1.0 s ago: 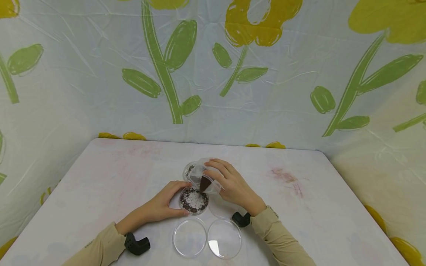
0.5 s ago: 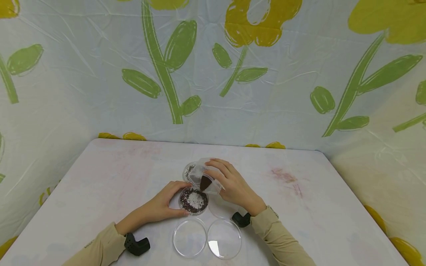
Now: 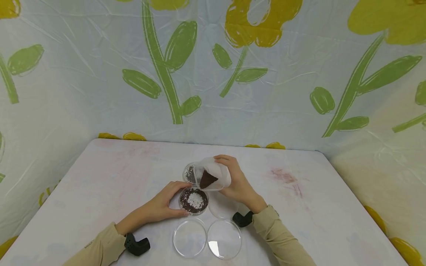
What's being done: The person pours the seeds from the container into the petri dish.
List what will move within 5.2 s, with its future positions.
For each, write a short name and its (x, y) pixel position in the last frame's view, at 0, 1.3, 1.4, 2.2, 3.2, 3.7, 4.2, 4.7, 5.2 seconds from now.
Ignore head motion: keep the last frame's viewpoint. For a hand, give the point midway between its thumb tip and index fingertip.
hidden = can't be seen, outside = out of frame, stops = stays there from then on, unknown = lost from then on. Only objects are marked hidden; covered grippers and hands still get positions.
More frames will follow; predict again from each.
translucent plastic seed container: (212, 175) (230, 162) stops
clear petri dish lid: (222, 204) (222, 204) (222, 204) (222, 204) (222, 204) (223, 203) (220, 200) (211, 195) (199, 195)
right hand: (223, 172) (244, 160) (244, 160) (248, 178) (234, 203) (237, 201) (232, 194) (218, 189) (203, 189)

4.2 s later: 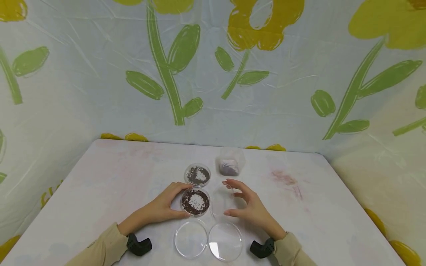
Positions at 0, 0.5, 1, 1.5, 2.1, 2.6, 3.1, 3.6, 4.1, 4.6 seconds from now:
clear petri dish lid: (222, 201) (213, 195) (201, 195) (196, 197) (193, 199) stops
left hand: (198, 200) (198, 200) (196, 197) (196, 198) (195, 199) (193, 197) (186, 203) (189, 233) (198, 240) (197, 239)
right hand: (233, 195) (219, 190) (204, 190) (197, 195) (196, 197) (195, 198) (196, 195) (214, 178) (243, 156) (256, 152)

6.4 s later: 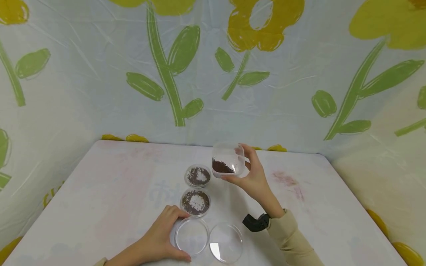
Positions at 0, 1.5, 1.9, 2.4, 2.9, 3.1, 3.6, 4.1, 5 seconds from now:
translucent plastic seed container: (228, 160) (207, 203) (203, 205) (202, 209) (201, 210) (201, 210) (200, 210) (203, 208) (204, 207)
right hand: (238, 162) (218, 198) (222, 204) (212, 205) (208, 209) (208, 210) (211, 208) (214, 206) (217, 206)

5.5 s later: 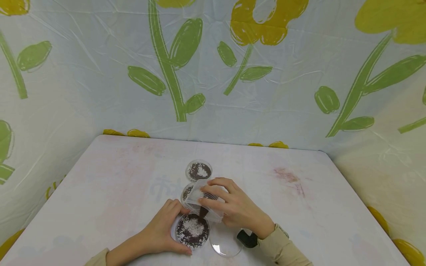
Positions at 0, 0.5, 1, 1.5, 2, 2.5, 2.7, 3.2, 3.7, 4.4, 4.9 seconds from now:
translucent plastic seed container: (206, 201) (206, 201) (207, 199) (210, 197) (217, 190) (232, 169) (235, 169) stops
right hand: (219, 201) (220, 201) (223, 200) (218, 196) (224, 187) (241, 169) (245, 167) (248, 170) (258, 184) (238, 238) (234, 236)

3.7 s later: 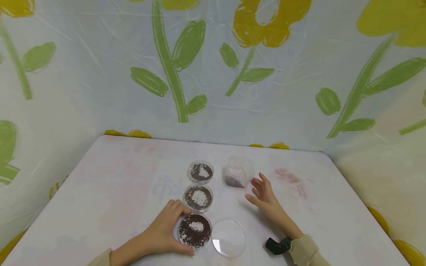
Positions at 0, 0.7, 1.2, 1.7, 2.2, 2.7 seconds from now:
clear petri dish lid: (228, 238) (229, 238) (229, 238) (228, 235) (215, 232) (199, 227)
right hand: (260, 185) (240, 239) (236, 237) (236, 230) (217, 226) (203, 227)

